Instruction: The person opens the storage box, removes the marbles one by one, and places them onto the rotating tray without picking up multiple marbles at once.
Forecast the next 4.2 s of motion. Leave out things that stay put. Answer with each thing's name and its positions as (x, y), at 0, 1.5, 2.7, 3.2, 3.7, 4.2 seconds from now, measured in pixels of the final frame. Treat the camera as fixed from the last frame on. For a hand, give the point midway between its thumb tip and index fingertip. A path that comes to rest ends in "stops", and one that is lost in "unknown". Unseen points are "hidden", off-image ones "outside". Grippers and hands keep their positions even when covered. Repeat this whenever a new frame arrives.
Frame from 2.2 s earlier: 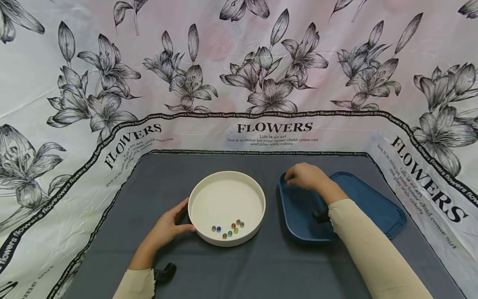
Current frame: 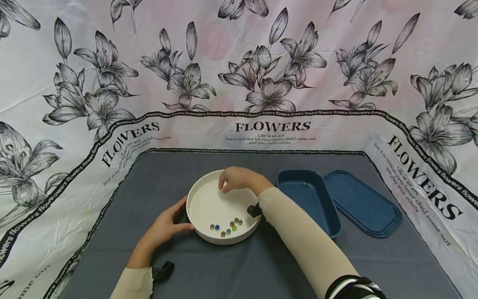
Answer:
yellow-green glass marble: (222, 191) (219, 224) stops
right hand: (225, 191) (285, 166) (307, 181) (308, 185) (307, 176) (305, 179)

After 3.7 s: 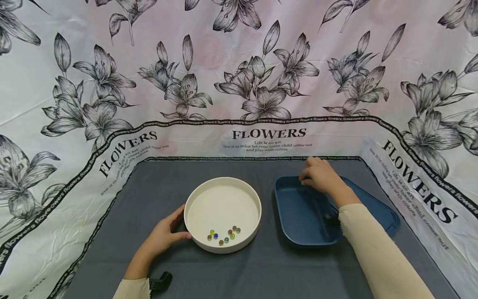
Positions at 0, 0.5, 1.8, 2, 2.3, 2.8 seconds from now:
pale green glass marble: hidden hidden (271, 186) (264, 187) (254, 187) (242, 184)
right hand: (304, 182) (302, 184) (272, 186) (266, 187) (256, 187) (242, 186)

